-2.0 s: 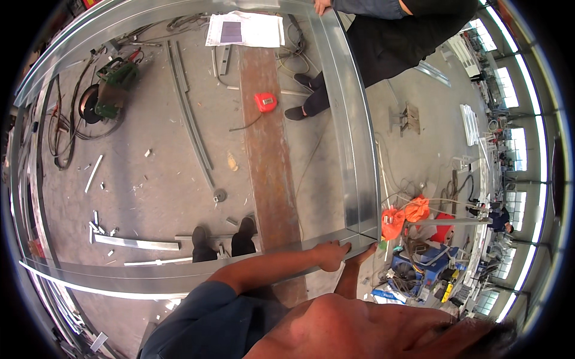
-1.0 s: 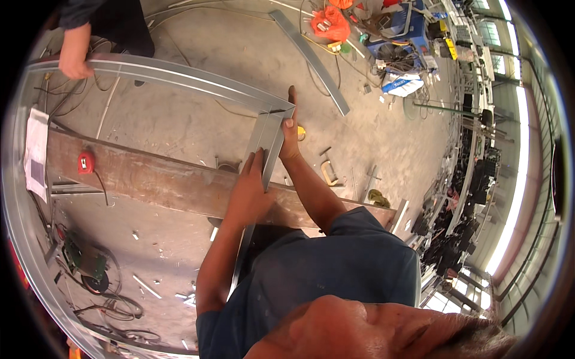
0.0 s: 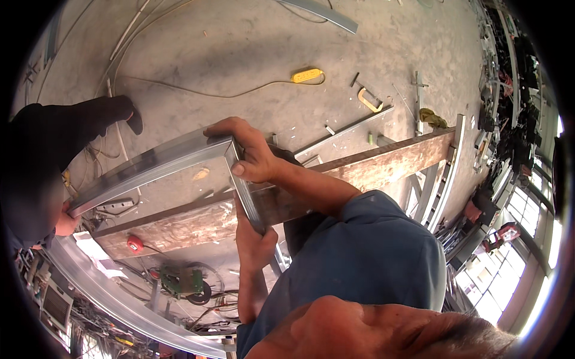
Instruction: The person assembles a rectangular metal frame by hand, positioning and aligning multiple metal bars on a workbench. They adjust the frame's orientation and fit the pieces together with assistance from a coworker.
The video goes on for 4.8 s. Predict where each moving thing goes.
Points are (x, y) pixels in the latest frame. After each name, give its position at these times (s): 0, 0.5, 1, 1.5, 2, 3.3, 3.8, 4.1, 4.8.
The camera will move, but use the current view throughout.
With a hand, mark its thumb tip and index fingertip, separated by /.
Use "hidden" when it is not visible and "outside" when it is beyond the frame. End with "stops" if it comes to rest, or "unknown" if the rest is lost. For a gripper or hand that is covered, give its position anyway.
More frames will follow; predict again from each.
long silver metal frame bar: (275, 255) (269, 253) (240, 262) (245, 257) (266, 251) (256, 190) (292, 320) (289, 280) (289, 280)
left hand: (267, 230)/(235, 191) (269, 229)/(238, 191) (272, 224)/(242, 185) (273, 218)/(241, 181) (247, 172)/(237, 152) (267, 197)/(234, 167) (273, 199)/(245, 178) (298, 266)/(277, 252) (300, 292)/(284, 286)
right hand: (234, 174)/(214, 129) (238, 168)/(215, 130) (254, 161)/(224, 119) (275, 124)/(231, 115) (277, 115)/(233, 115) (249, 117)/(224, 117) (247, 101)/(227, 105) (245, 86)/(224, 94) (231, 82)/(215, 88)

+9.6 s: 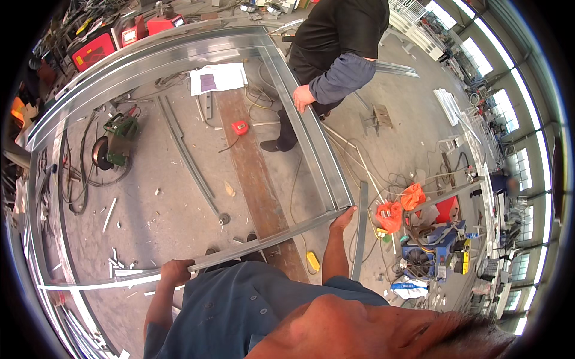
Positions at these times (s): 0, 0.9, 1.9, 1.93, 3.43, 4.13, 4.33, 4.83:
long silver metal frame bar: (212, 260) (211, 260) (228, 256) (227, 257) (212, 261) stops

